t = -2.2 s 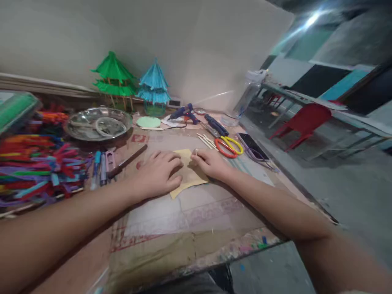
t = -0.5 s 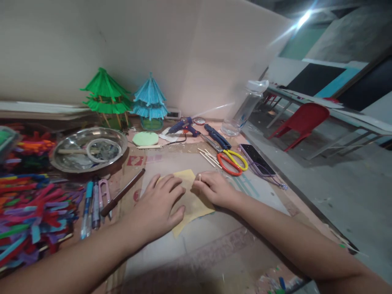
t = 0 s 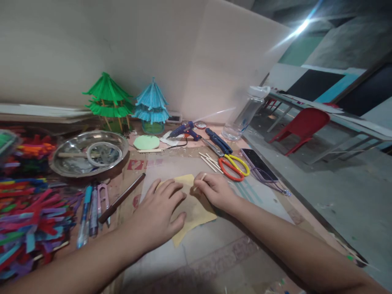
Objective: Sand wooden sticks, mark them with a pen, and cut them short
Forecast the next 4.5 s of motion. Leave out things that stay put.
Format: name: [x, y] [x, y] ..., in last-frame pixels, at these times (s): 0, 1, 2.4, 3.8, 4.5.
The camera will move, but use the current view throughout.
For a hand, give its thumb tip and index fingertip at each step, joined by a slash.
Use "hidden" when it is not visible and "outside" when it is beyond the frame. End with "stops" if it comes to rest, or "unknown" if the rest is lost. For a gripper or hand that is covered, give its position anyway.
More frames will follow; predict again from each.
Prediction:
short wooden stick: [202, 179] [185, 216] [200, 196] [198, 189] [195, 203]
left hand: [181, 212]/[185, 201] [186, 200]/[181, 207] [196, 212]/[194, 215] [185, 219]/[184, 200] [185, 219]/[184, 200]
right hand: [191, 181]/[196, 192] [183, 208]/[183, 214] [202, 190]/[197, 201] [191, 198]/[191, 206] [190, 206]/[191, 214]

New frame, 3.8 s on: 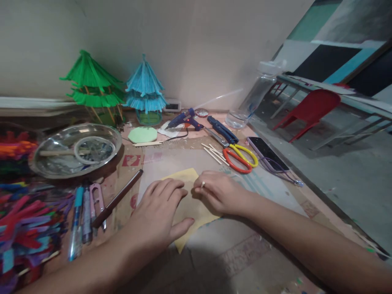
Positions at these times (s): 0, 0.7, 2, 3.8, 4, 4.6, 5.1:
short wooden stick: [202, 186] [199, 202] [187, 206] hidden hidden [207, 183] [201, 189]
left hand: [189, 218]/[186, 197] [189, 218]/[186, 198] [186, 203]/[185, 206] [181, 199]/[184, 199] [182, 204]/[186, 198] [185, 213]/[185, 191] [186, 213]/[186, 193]
right hand: [194, 196]/[195, 205] [194, 205]/[195, 215] [188, 214]/[191, 208] unknown

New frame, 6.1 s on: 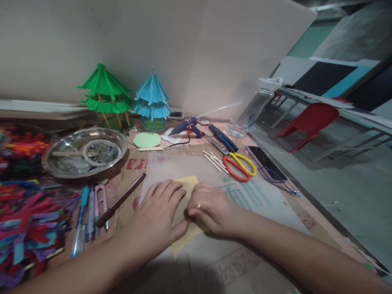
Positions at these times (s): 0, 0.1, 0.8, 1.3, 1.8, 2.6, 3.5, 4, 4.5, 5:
short wooden stick: [198, 207] [202, 194] [198, 214] [200, 201] [202, 192] [190, 199] [187, 202] [206, 191] [202, 187] [197, 194]
left hand: [186, 216]/[186, 195] [186, 216]/[186, 196] [185, 216]/[186, 195] [185, 216]/[186, 196] [185, 216]/[186, 196] [184, 197]/[184, 200] [182, 196]/[184, 201] [186, 202]/[191, 204] [183, 211]/[183, 193] [182, 212]/[183, 195]
right hand: [192, 210]/[193, 217] [193, 206]/[193, 214] [191, 209]/[193, 217] [192, 204]/[193, 213] [193, 202]/[193, 211] [191, 202]/[194, 203] [190, 211]/[183, 201] [204, 183]/[201, 193] [193, 194]/[193, 201] [191, 198]/[192, 206]

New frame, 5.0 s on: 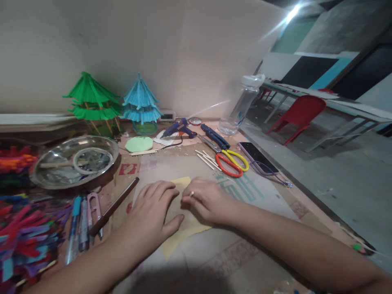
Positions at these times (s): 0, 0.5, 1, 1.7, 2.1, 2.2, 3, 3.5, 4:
short wooden stick: [191, 194] [189, 203] [182, 178] [183, 174] stops
smartphone with purple lanyard: [258, 158] [258, 158] [258, 158] [254, 148] [234, 161] [230, 161] [244, 169] [242, 169] [241, 168]
right hand: [184, 199]/[186, 207] [181, 203]/[185, 212] [182, 179]/[183, 166] [250, 159]/[256, 146] [238, 175]/[234, 147] [233, 178]/[231, 150] [265, 160]/[257, 173] [258, 161]/[245, 164] [254, 161]/[247, 153]

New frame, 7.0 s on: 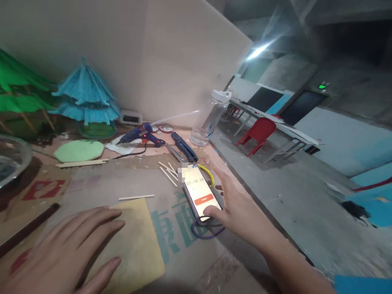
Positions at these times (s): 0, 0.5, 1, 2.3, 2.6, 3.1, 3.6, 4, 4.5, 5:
short wooden stick: [137, 197] [137, 197] [137, 197] [145, 194] [128, 213] [135, 206] [136, 206] [140, 210] [138, 222] [136, 220]
smartphone with purple lanyard: [201, 192] [200, 192] hidden [224, 178] stops

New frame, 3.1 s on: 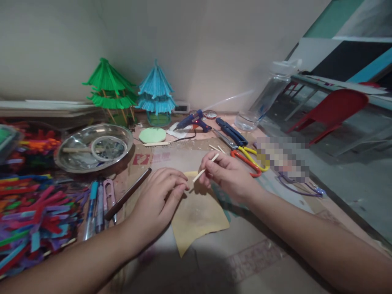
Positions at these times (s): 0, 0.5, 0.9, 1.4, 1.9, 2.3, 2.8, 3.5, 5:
short wooden stick: [205, 168] [204, 170] [202, 175] [201, 184] [199, 182] [192, 193] [193, 194] [191, 180] [193, 179]
left hand: [184, 184]/[189, 191] [188, 192]/[187, 184] [184, 200]/[187, 186] [185, 203]/[185, 188] [184, 201]/[186, 188] [181, 201]/[186, 190] [183, 200]/[186, 190] [182, 202]/[187, 190] [186, 207]/[186, 194]
right hand: [204, 164]/[203, 170] [199, 158]/[200, 172] [196, 173]/[197, 183] [192, 182]/[194, 190] [189, 187]/[191, 194] [186, 193]/[189, 200] [185, 191]/[190, 198] [183, 188]/[188, 195] [185, 188]/[191, 197]

